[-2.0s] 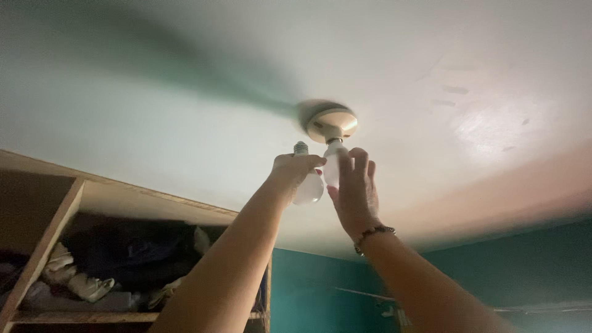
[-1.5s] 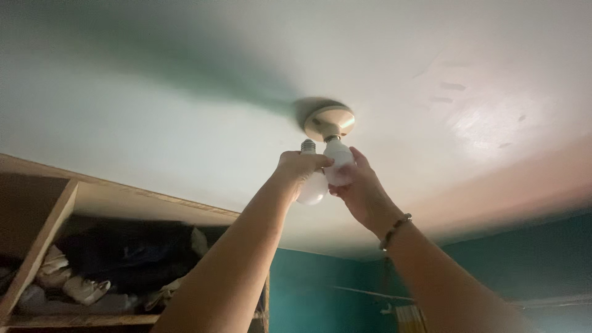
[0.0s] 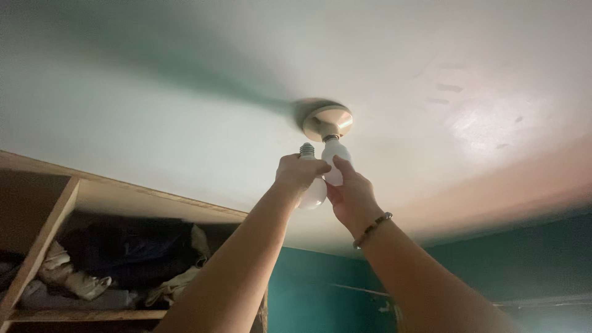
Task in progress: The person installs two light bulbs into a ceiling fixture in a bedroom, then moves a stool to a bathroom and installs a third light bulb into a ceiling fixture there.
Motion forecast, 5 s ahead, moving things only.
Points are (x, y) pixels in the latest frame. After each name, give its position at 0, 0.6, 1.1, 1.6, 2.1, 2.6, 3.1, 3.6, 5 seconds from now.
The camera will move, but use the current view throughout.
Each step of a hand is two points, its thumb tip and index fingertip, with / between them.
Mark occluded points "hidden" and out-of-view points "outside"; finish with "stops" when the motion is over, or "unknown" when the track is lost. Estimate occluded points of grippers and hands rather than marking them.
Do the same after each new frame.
white light bulb with silver screw base: (311, 180) (313, 182) (308, 182) (306, 183) (301, 183) (302, 183) (306, 183) (304, 184) (299, 186)
left hand: (327, 168)/(316, 167) (333, 170)/(320, 168) (327, 169)/(314, 168) (323, 168)/(312, 168) (318, 167)/(308, 169) (317, 170)/(309, 171) (322, 168)/(312, 170) (321, 168)/(313, 171) (315, 170)/(307, 174)
right hand: (341, 157)/(333, 164) (357, 160)/(342, 164) (338, 158)/(333, 164) (358, 157)/(341, 165) (342, 155)/(338, 164) (360, 156)/(344, 166) (345, 154)/(335, 167) (346, 155)/(337, 167) (360, 155)/(334, 166)

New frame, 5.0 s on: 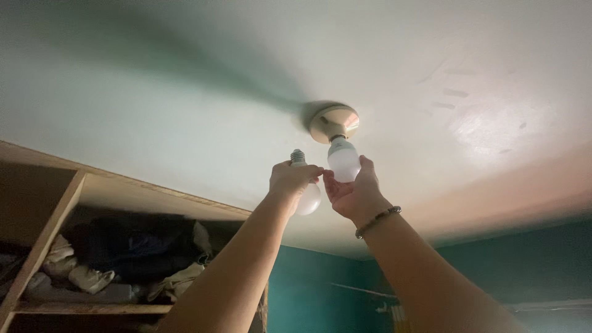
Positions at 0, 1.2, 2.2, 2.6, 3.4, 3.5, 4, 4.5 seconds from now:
white light bulb with silver screw base: (304, 185) (307, 181) (309, 183) (310, 183) (313, 184) (312, 184) (315, 183) (310, 151)
left hand: (320, 170)/(313, 174) (324, 166)/(315, 168) (325, 167)/(317, 169) (325, 170)/(317, 174) (328, 168)/(320, 170) (328, 169)/(320, 170) (331, 169)/(317, 169) (317, 161)/(309, 148)
right hand: (365, 156)/(339, 167) (360, 152)/(345, 169) (342, 155)/(342, 164) (360, 154)/(337, 165) (354, 154)/(344, 168) (355, 153)/(345, 168) (339, 158)/(341, 169) (349, 155)/(345, 168)

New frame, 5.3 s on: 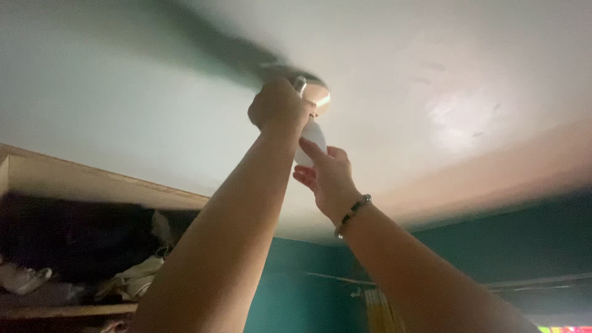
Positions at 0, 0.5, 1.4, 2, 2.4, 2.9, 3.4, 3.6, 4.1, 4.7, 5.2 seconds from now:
white light bulb with silver screw base: (299, 93) (297, 99) (294, 103) (297, 113) (299, 118) (294, 103) (256, 153) (253, 155) (266, 141) (284, 140) (279, 138)
left hand: (315, 109)/(288, 102) (311, 117)/(287, 107) (309, 116)/(286, 103) (289, 111)/(298, 104) (301, 113)/(309, 113) (300, 112)/(294, 95) (264, 119)/(258, 113) (263, 124)/(261, 124) (312, 112)/(285, 122) (315, 117)/(296, 112) (313, 116)/(295, 112)

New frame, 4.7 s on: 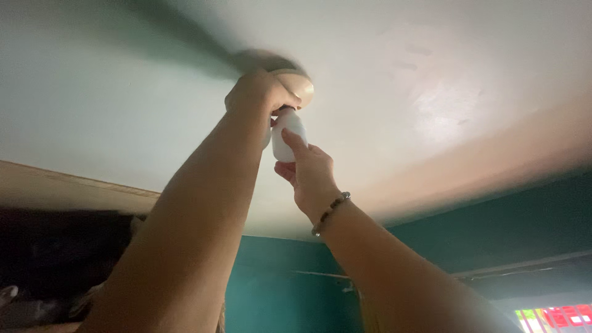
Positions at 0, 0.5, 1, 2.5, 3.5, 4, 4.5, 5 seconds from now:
white LED bulb with grey-white neck: (289, 134) (284, 135) (300, 131) hidden hidden hidden hidden hidden
white light bulb with silver screw base: (265, 132) (260, 131) (270, 175) outside outside outside outside outside
left hand: (298, 107)/(278, 103) (296, 106)/(277, 102) (286, 107)/(271, 115) outside outside outside outside outside
right hand: (286, 131)/(287, 146) (285, 131)/(287, 146) (299, 146)/(312, 160) outside outside outside outside outside

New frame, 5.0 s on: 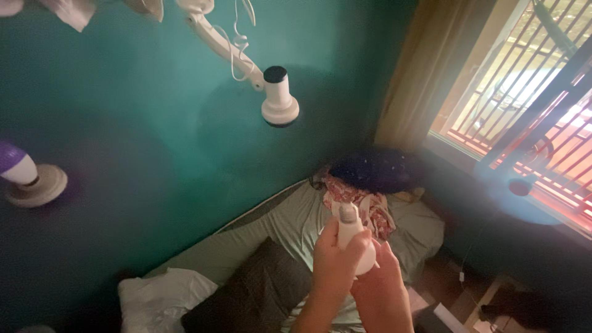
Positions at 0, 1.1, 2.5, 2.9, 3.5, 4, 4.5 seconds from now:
white light bulb with silver screw base: (354, 240) (356, 241) (348, 306) outside outside outside outside
left hand: (363, 232)/(361, 220) (365, 243)/(363, 229) (360, 309)/(360, 288) outside outside outside outside
right hand: (379, 242)/(356, 230) (370, 238)/(352, 229) (352, 330)/(347, 299) outside outside outside outside

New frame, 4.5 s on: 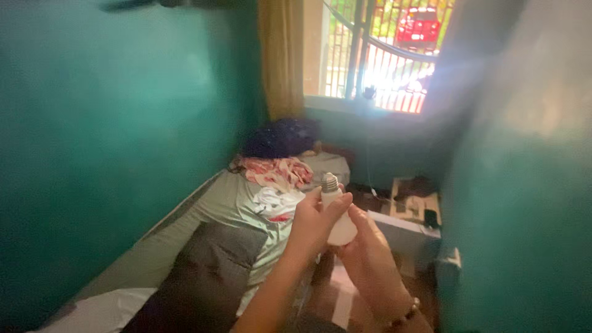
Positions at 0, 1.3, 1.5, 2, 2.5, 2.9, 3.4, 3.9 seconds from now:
white light bulb with silver screw base: (337, 212) (387, 252) (378, 252) (359, 258) (359, 264) (371, 267) (371, 280) (366, 288)
left hand: (346, 198)/(343, 191) (389, 246)/(385, 241) (387, 242)/(380, 245) (367, 248)/(363, 248) (372, 251)/(366, 251) (383, 254)/(378, 253) (378, 263)/(377, 260) (377, 274)/(374, 266)
right hand: (357, 207)/(336, 200) (411, 261)/(401, 261) (403, 260)/(393, 259) (385, 269)/(378, 267) (383, 265)/(379, 264) (392, 266)/(387, 266) (394, 276)/(391, 273) (388, 279)/(384, 277)

